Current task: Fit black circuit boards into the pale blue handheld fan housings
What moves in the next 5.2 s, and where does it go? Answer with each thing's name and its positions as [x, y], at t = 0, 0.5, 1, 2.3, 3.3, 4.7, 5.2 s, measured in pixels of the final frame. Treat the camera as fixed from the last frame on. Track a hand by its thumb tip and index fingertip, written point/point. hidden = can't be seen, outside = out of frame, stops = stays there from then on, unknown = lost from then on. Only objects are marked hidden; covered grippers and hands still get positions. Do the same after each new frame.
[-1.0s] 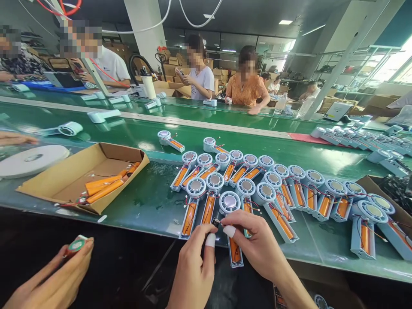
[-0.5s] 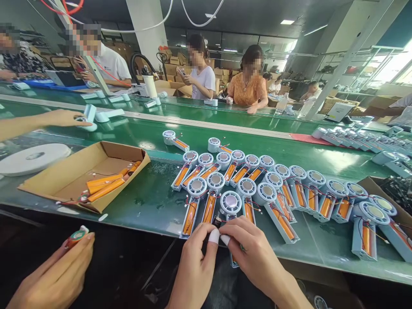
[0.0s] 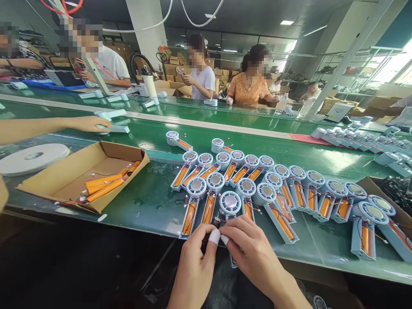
pale blue fan housing: [230, 215] [230, 214] [232, 225] [232, 228] [232, 229] [235, 228] [230, 243]
black circuit board: [216, 227] [210, 237] [209, 238] [212, 228] [212, 235] [255, 259] [267, 274]
left hand: [218, 233]/[222, 234] [214, 239]/[217, 224] [216, 234]/[224, 226] [209, 233]/[214, 216] [213, 236]/[218, 223] [224, 237]/[229, 230] [222, 224]/[243, 235]
right hand: [227, 235]/[217, 235] [230, 225]/[222, 227] [229, 224]/[218, 225] [226, 222]/[220, 221] [229, 225]/[225, 227] [241, 224]/[238, 228] [250, 251]/[247, 239]

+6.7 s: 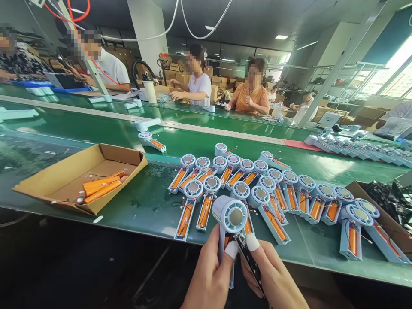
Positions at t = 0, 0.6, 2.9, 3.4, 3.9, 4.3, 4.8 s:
pale blue fan housing: [230, 235] [229, 229] hidden [222, 218] stops
black circuit board: [250, 261] [243, 251] hidden [216, 232] stops
pale blue fan housing: [245, 207] [245, 207] [245, 207] [245, 207] [250, 223] stops
black circuit board: hidden hidden hidden [245, 243] [246, 251] [252, 246] [243, 260]
left hand: [233, 239]/[227, 222] [222, 234]/[223, 223] unknown
right hand: [247, 237]/[246, 266] [240, 258]/[239, 228] [362, 180]/[353, 171] [253, 209]/[248, 212] [261, 211]/[257, 218] [263, 210]/[258, 212] [256, 232]/[251, 234]

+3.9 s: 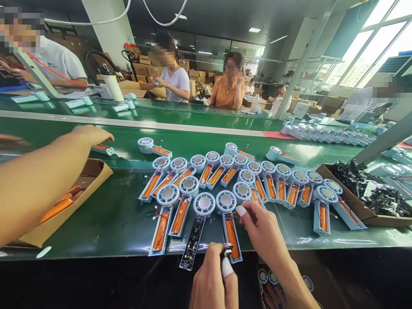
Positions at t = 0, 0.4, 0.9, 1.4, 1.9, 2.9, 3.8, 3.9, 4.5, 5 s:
pale blue fan housing: [229, 222] [229, 219] [228, 220] [228, 219] [227, 218] [226, 216] [233, 237] stops
black circuit board: [227, 253] [234, 245] [226, 262] [228, 263] [227, 257] [238, 257] [229, 257] [224, 253] [214, 253] [216, 252]
left hand: [221, 262]/[230, 249] [228, 248]/[235, 233] [228, 258]/[229, 249] [233, 260]/[231, 247] [232, 255]/[229, 238] [233, 256]/[232, 231] [227, 248]/[237, 237] [228, 245]/[237, 239] [225, 242]/[231, 237] [218, 252]/[222, 240]
right hand: [240, 208]/[238, 215] [243, 206]/[239, 208] [237, 230]/[232, 233] [235, 227]/[235, 233] [236, 234]/[236, 237] [235, 229]/[244, 244] [240, 238]/[234, 248] [239, 238]/[234, 247] [240, 239]/[226, 231] [237, 237]/[231, 238]

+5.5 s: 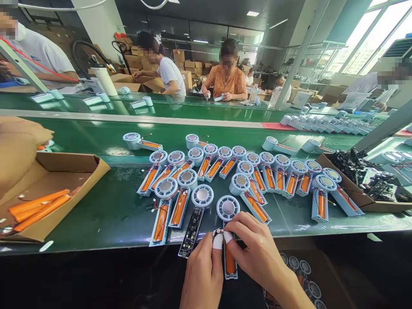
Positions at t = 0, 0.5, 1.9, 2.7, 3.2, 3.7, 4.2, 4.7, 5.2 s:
black circuit board: [217, 236] [217, 236] hidden [218, 225] [215, 227] [215, 235] [212, 238] stops
left hand: [218, 240]/[224, 247] [215, 244]/[221, 233] unknown

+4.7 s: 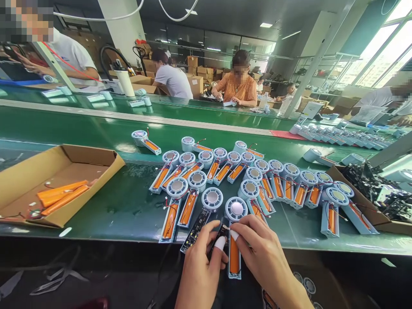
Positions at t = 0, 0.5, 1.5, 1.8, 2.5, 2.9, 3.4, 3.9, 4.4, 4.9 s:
pale blue fan housing: [235, 232] [235, 231] [235, 231] [235, 231] [235, 232] [235, 232] [236, 232] [237, 231] [238, 241] [233, 238]
black circuit board: [219, 239] [218, 242] [226, 240] [220, 242] [217, 242] [222, 240] [223, 237] [225, 237] [266, 272] [268, 276]
left hand: [221, 237]/[221, 224] [221, 243]/[226, 227] [216, 254]/[233, 227] [208, 261]/[236, 231] [213, 246]/[218, 227] [215, 249]/[225, 228] [217, 243]/[228, 230] [225, 240]/[234, 226] [241, 244]/[243, 240] [229, 239]/[234, 228]
right hand: [239, 231]/[229, 232] [236, 232]/[227, 233] [245, 228]/[239, 227] [235, 226]/[231, 229] [238, 232]/[228, 236] [239, 232]/[230, 240] [236, 229]/[225, 229] [237, 227]/[224, 225] [248, 232]/[245, 239] [256, 235]/[255, 239]

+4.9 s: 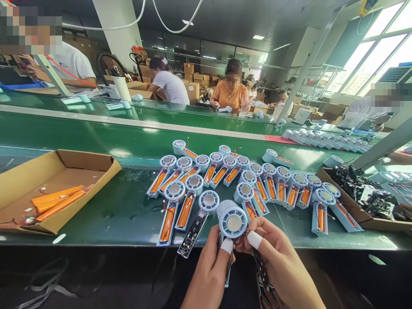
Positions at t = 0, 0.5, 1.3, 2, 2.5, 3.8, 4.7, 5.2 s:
pale blue fan housing: [200, 220] [200, 220] [200, 220] [200, 220] [200, 220] [200, 220] [207, 213] [206, 214]
black circuit board: [192, 234] [192, 234] [192, 234] [192, 234] [192, 234] [192, 234] [204, 227] [204, 227]
pale blue fan housing: [230, 239] [225, 233] [227, 233] [228, 234] [229, 226] [232, 226] [233, 218] [233, 218]
black circuit board: [261, 270] [259, 270] [237, 258] [242, 249] [235, 246] [233, 245] [236, 231] [237, 235]
left hand: [225, 239]/[230, 228] [226, 235]/[225, 220] unknown
right hand: [250, 232]/[250, 237] [249, 243]/[250, 233] [230, 249]/[243, 282] [239, 246]/[238, 252] [240, 255]/[237, 228] [235, 263]/[234, 231] [243, 250]/[232, 228] [242, 250]/[236, 222]

